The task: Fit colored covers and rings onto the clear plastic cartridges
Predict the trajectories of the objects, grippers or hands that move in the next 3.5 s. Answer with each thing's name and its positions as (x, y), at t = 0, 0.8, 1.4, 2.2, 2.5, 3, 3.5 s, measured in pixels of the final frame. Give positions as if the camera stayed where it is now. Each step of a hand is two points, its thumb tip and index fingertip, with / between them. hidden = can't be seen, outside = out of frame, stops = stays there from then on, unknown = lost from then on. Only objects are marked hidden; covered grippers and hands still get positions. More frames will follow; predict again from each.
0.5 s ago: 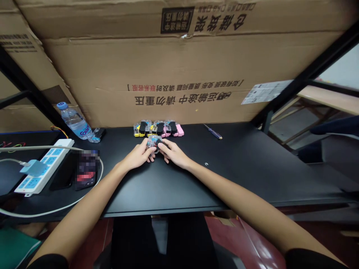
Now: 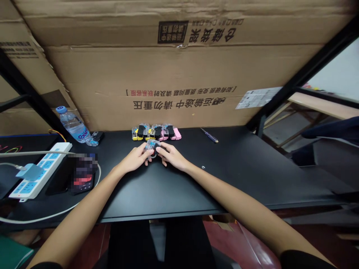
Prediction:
clear plastic cartridge with black and blue parts: (153, 146) (153, 143) (159, 127) (157, 125) stops
small purple-handled screwdriver: (210, 136) (210, 136) (210, 136) (196, 136) (206, 135) stops
left hand: (155, 150)/(153, 153) (151, 148)/(152, 156) (141, 143)/(137, 133) (141, 148)/(135, 134) (141, 149)/(135, 135) (140, 147)/(131, 136) (142, 144)/(133, 135)
right hand: (155, 148)/(154, 150) (158, 143)/(155, 145) (158, 131)/(159, 125) (197, 137)/(190, 135) (203, 137)/(200, 135) (182, 131)/(182, 126) (170, 141)/(172, 128)

